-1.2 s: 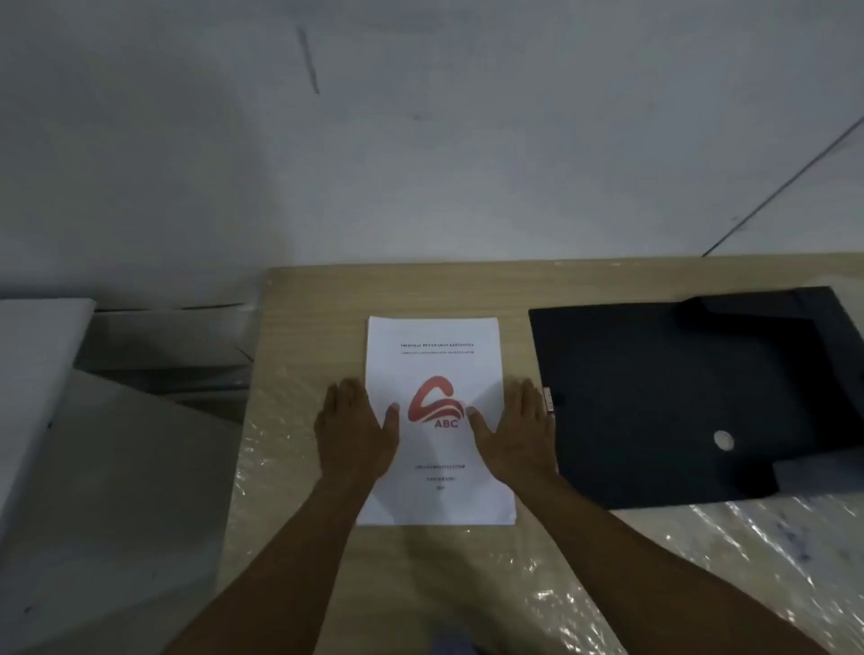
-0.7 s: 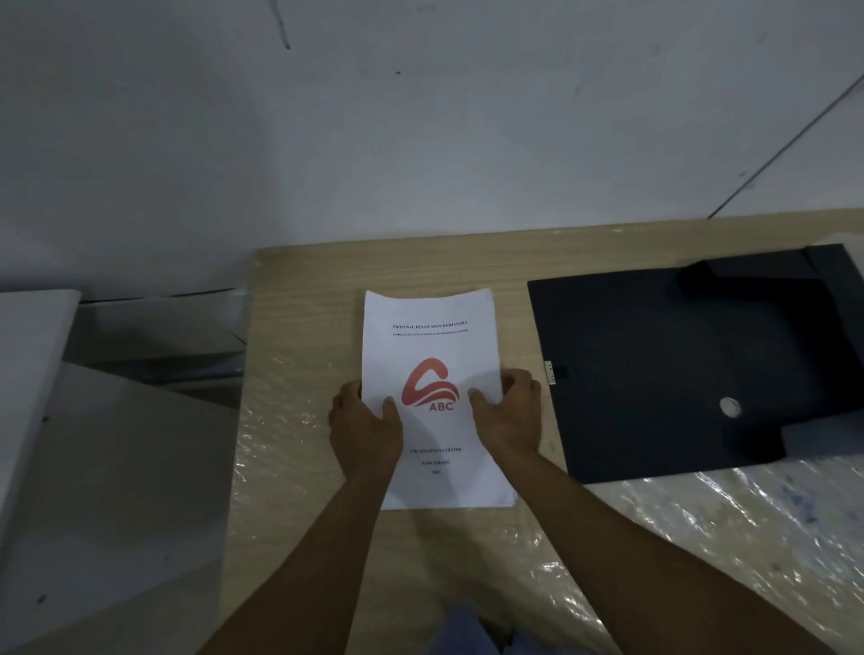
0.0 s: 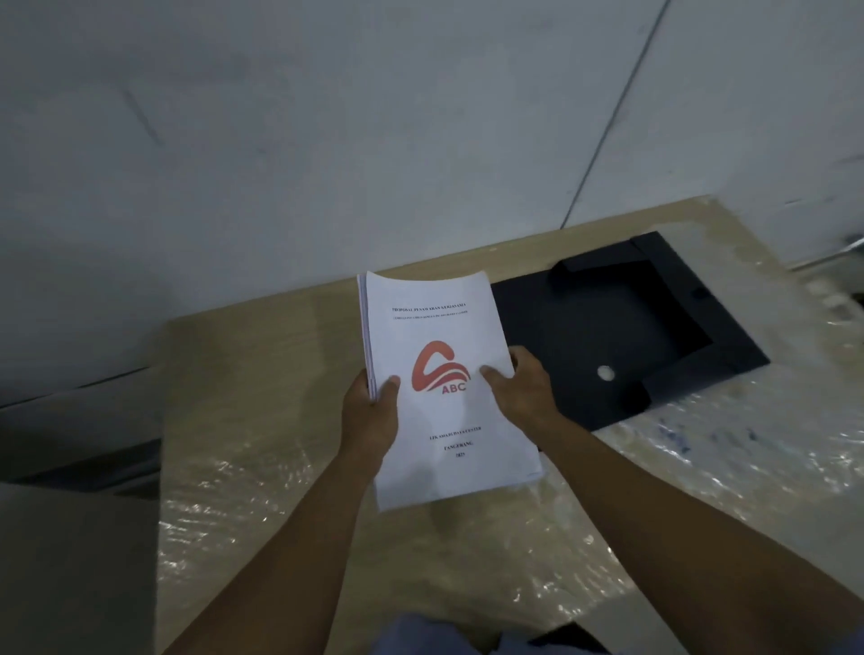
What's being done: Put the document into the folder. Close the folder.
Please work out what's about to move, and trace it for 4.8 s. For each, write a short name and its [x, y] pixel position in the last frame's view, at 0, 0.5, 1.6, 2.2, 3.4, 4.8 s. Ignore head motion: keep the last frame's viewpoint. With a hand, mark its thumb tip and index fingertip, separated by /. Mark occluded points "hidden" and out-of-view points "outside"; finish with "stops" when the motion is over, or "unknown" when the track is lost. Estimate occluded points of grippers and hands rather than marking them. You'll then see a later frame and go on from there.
white paper document with red ABC logo: [440, 384] [545, 348] [604, 334] [654, 318] [664, 311] hidden
black box folder: [594, 344] [594, 344] [594, 344] [594, 344] [587, 337] [661, 305]
left hand: [394, 378]/[394, 365] [498, 339]/[486, 334] [562, 334]/[548, 333] [596, 325]/[571, 305] [503, 373]/[461, 382] [682, 347]/[649, 313]
right hand: [488, 366]/[495, 360] [606, 352]/[612, 331] [690, 387]/[700, 325] [695, 385]/[704, 326] [686, 392]/[711, 347] [727, 375]/[732, 323]

